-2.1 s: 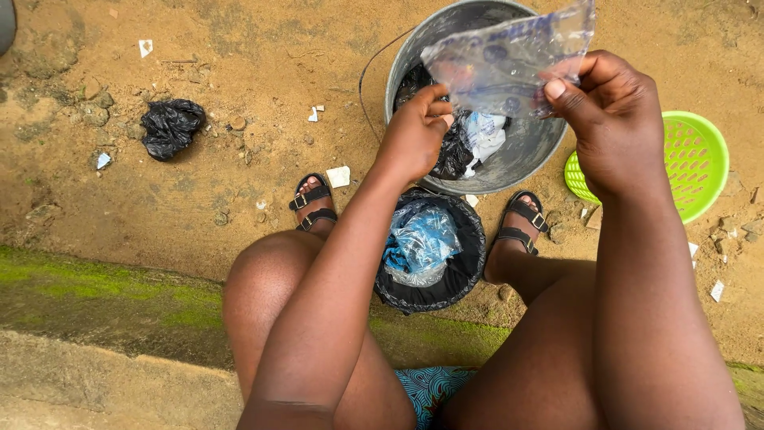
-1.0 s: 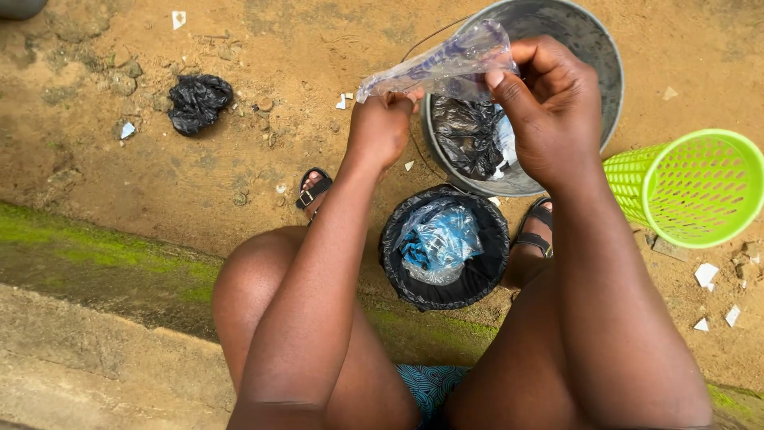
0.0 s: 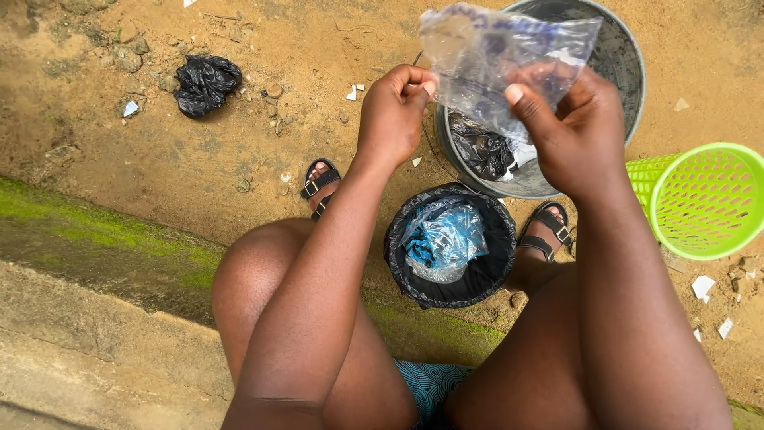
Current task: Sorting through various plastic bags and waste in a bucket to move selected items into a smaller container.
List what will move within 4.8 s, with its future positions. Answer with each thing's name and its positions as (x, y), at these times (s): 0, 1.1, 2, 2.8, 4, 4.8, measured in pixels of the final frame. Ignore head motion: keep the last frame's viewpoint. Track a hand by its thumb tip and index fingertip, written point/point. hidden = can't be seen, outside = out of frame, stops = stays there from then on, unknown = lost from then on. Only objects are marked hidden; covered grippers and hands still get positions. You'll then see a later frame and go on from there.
clear plastic water sachet with blue print: (504, 62) (473, 92) (419, 115) (477, 88) (471, 152) (473, 174)
left hand: (432, 89)/(433, 85) (437, 96)/(432, 101) (425, 109)/(408, 102) (412, 93)/(409, 71) (439, 56)/(436, 57) (448, 80)/(453, 39)
right hand: (507, 98)/(519, 78) (490, 109)/(501, 111) (452, 154)/(450, 147) (500, 109)/(508, 109) (509, 155)/(499, 143) (485, 175)/(492, 164)

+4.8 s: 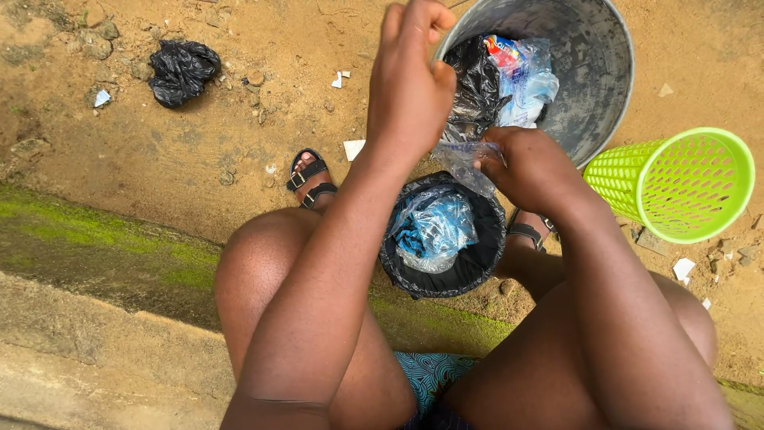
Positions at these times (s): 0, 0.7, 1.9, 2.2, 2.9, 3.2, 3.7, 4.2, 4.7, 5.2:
clear plastic water sachet with blue print: (466, 164) (473, 146) (458, 209) (445, 220) stops
clear plastic water sachet with blue print: (529, 63) (529, 63) (529, 63) (529, 63) (529, 63) (529, 63) (529, 63) (529, 63) (579, 54) hidden
left hand: (439, 65)/(445, 21) (463, 49)/(451, 37) unknown
right hand: (477, 164)/(484, 152) (478, 150)/(484, 142) (464, 214)/(473, 201) (447, 276)/(455, 247) (553, 182)/(564, 155) (515, 176)/(522, 167) (507, 110)/(500, 102) (502, 108)/(501, 97) (554, 88)/(572, 87) (630, 124)/(634, 116)

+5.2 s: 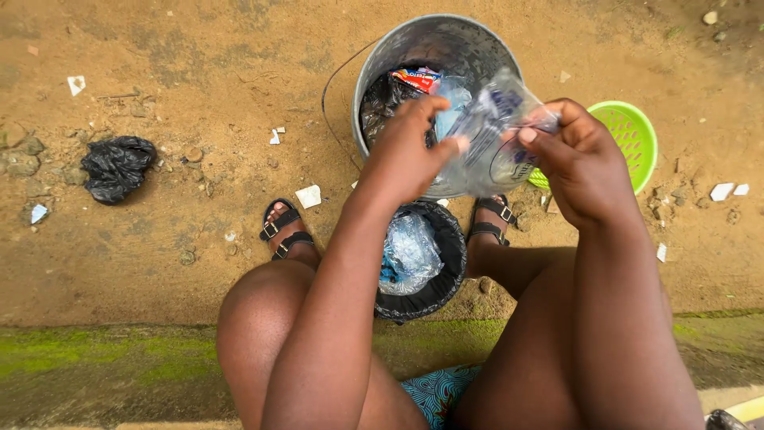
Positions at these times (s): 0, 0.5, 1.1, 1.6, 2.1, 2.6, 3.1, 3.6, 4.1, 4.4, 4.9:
clear plastic water sachet with blue print: (492, 134) (442, 72) (487, 75) (487, 66) (407, 65) (393, 65) (388, 67) (392, 79) (395, 80) (397, 79) (413, 67)
left hand: (456, 137)/(442, 105) (425, 103)/(427, 100) (459, 117)/(455, 107) (444, 122)/(446, 127) (387, 111)/(392, 112) (370, 118)/(377, 110) (371, 118)/(377, 115) (375, 118)/(381, 116) (373, 118)/(380, 117) (371, 122)/(381, 116) (379, 113)/(382, 112)
right hand: (526, 130)/(527, 122) (532, 87)/(535, 81) (528, 85)/(531, 76) (529, 79)/(539, 73) (456, 89)/(462, 80) (429, 79)/(435, 71) (425, 84)/(430, 79) (436, 92)/(443, 84) (437, 93)/(445, 87) (437, 95)/(443, 91) (444, 80)/(454, 75)

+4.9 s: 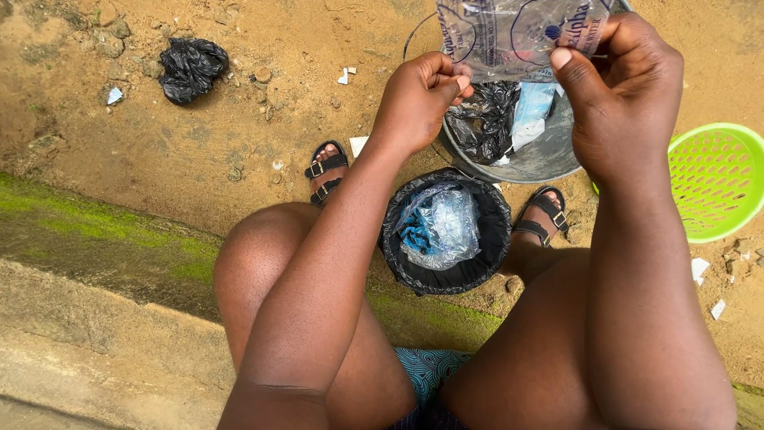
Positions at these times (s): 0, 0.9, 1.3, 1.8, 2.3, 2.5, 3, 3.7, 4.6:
clear plastic water sachet with blue print: (519, 33) (522, 37) (526, 40) (522, 41) (517, 43) (517, 44) (503, 37) stops
left hand: (463, 79)/(467, 78) (457, 81)/(464, 75) (479, 91)/(466, 75) (477, 79)/(470, 85) (488, 89)/(478, 60) (488, 83)/(482, 77) (479, 77)/(475, 72) (463, 83)/(460, 73) (459, 72)/(471, 69)
right hand: (554, 55)/(569, 51) (557, 53)/(568, 48) (556, 52)/(568, 47) (550, 53)/(564, 50) (554, 51)/(569, 47) (549, 51)/(566, 50) (536, 66)/(548, 53) (561, 46)/(574, 38) (552, 53)/(563, 44)

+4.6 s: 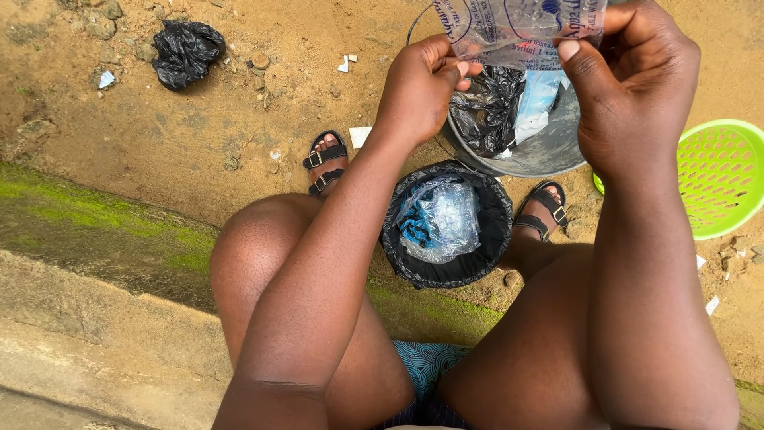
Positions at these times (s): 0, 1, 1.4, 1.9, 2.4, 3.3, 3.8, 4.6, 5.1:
clear plastic water sachet with blue print: (518, 26) (517, 27) (508, 26) (518, 23) (517, 23) (522, 24) (528, 24) (539, 23) (546, 25)
left hand: (464, 61)/(476, 58) (468, 63)/(474, 66) (476, 65)/(483, 64) (490, 67)/(488, 55) (487, 62)/(481, 56) (483, 50)/(484, 56) (486, 61)/(488, 57) (503, 60)/(497, 46) (511, 69)/(512, 55)
right hand: (565, 41)/(577, 32) (564, 43)/(579, 35) (552, 50)/(575, 23) (558, 51)/(571, 44) (556, 50)/(570, 42) (549, 53)/(574, 53) (557, 44)/(579, 25) (574, 38)/(589, 33) (579, 36)/(593, 27)

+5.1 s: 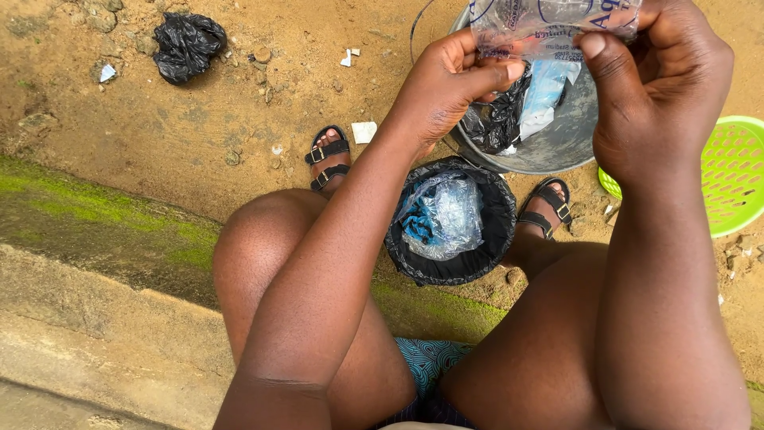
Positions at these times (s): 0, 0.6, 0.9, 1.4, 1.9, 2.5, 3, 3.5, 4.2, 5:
clear plastic water sachet with blue print: (553, 23) (545, 20) (539, 22) (552, 23) (553, 21) (550, 24) (545, 35) (554, 39) (555, 41) (496, 96)
left hand: (516, 68)/(516, 53) (500, 53)/(511, 54) (497, 60)/(507, 61) (499, 66)/(507, 65) (485, 61)/(503, 56) (490, 64)/(493, 60) (477, 61)/(469, 65) (478, 61)/(479, 56) (479, 67)/(480, 62) (440, 41)/(434, 44)
right hand: (587, 34)/(602, 26) (601, 52)/(600, 50) (594, 45)/(599, 38) (597, 34)/(611, 26) (600, 32)/(611, 30) (592, 30)/(604, 29) (560, 49)/(584, 28) (591, 29)/(608, 50) (594, 32)/(612, 43) (528, 120)/(532, 111)

